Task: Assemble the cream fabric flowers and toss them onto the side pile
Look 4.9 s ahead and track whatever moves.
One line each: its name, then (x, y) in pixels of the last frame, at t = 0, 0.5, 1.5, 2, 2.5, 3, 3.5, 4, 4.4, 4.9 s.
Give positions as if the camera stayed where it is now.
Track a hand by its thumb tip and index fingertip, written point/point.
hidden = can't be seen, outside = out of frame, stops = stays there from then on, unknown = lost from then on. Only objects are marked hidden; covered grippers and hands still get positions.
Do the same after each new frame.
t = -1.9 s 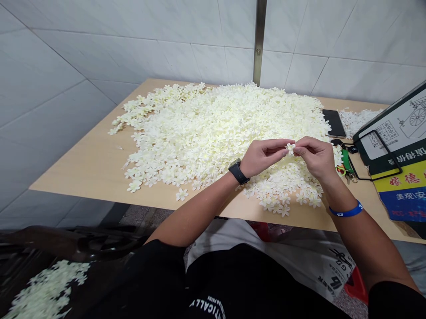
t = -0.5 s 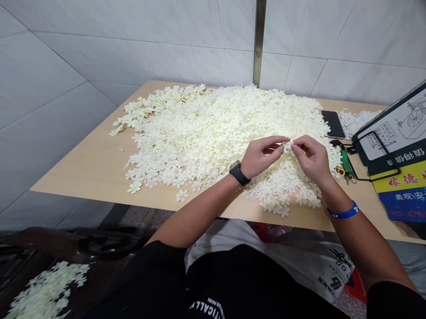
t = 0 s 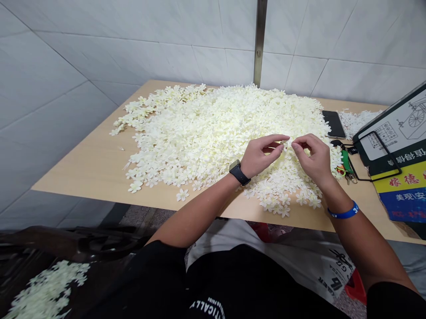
left hand: (285, 148)/(290, 140) (288, 149)/(293, 143) (283, 144)/(287, 141) (285, 145)/(289, 143) (288, 148)/(290, 145) (290, 152)/(291, 149) (290, 151)/(291, 151) (287, 150)/(288, 152) (283, 143)/(282, 146) (286, 150)/(288, 150)
right hand: (292, 145)/(293, 149) (292, 148)/(291, 152) (299, 145)/(304, 155) (293, 147)/(293, 151) (288, 148)/(291, 151) (291, 149)/(289, 153) (290, 149)/(290, 154) (290, 150)/(290, 156) (294, 145)/(299, 157) (286, 152)/(288, 154)

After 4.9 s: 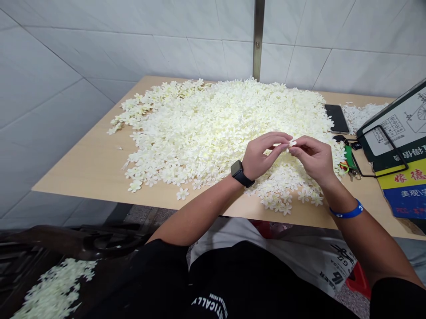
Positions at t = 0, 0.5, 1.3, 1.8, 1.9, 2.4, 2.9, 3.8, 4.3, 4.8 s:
right hand: (287, 148)/(290, 151) (290, 147)/(291, 150) (290, 146)/(291, 152) (294, 145)/(296, 151) (296, 142)/(302, 153) (287, 148)/(288, 151) (291, 146)/(293, 152) (288, 148)/(291, 153) (292, 146)/(292, 154) (292, 145)/(289, 151)

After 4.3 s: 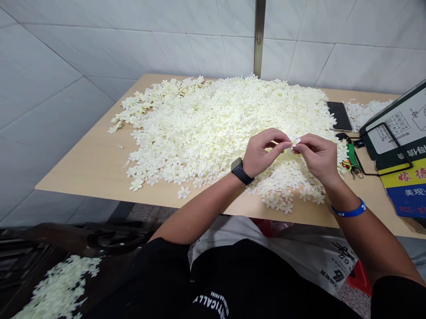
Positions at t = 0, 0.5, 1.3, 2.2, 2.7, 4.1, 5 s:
cream fabric flower: (296, 143) (295, 142) (292, 144) (288, 143) (286, 146) (291, 147) (98, 128)
left hand: (292, 144)/(290, 146) (297, 146)/(291, 148) (291, 144)/(288, 147) (292, 144)/(286, 146) (295, 143)/(283, 149) (297, 143)/(283, 149) (96, 129)/(97, 117)
right hand: (294, 144)/(294, 152) (294, 143)/(291, 149) (295, 144)/(291, 151) (288, 145)/(289, 143) (288, 150)/(288, 141) (293, 142)/(294, 144) (316, 135)/(319, 116)

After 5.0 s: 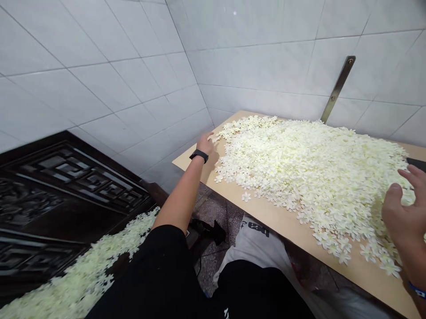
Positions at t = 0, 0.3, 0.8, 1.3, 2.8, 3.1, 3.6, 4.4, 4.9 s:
cream fabric flower: hidden hidden hidden (220, 139) outside outside (420, 145) (406, 138) (412, 144)
left hand: (213, 139)/(215, 132) (214, 145)/(210, 139) (217, 138)/(215, 138) (225, 139)/(223, 138) (414, 141)/outside outside outside (400, 146)/outside (413, 145)/outside
right hand: (391, 187)/(398, 169) (386, 184)/(381, 172) (382, 184)/(374, 176) (388, 186)/(380, 177) outside/(419, 153) outside outside/(417, 156) outside/(410, 152) outside/(402, 143)

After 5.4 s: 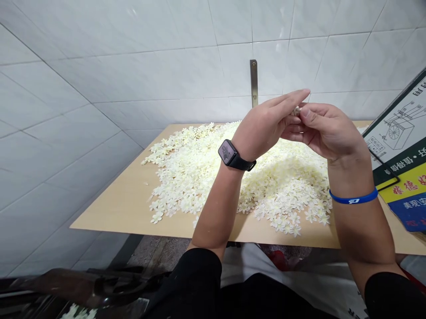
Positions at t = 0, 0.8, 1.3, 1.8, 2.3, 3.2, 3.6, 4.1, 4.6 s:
cream fabric flower: (297, 111) (296, 111) (286, 119) (287, 126) (291, 111) (292, 123) (288, 117) (296, 111) (289, 115)
left hand: (285, 115)/(312, 98) (282, 118)/(314, 98) (280, 123)/(305, 96) (290, 132)/(319, 101) (289, 112)/(307, 101) (287, 118)/(296, 112) (281, 118)/(308, 106) (284, 122)/(311, 103) (285, 127)/(307, 109)
right hand: (299, 107)/(292, 121) (301, 104)/(290, 122) (288, 113)/(288, 127) (289, 118)/(289, 129) (286, 110)/(285, 113) (293, 112)/(282, 126) (287, 110)/(286, 118) (283, 108)/(285, 121) (278, 118)/(285, 123)

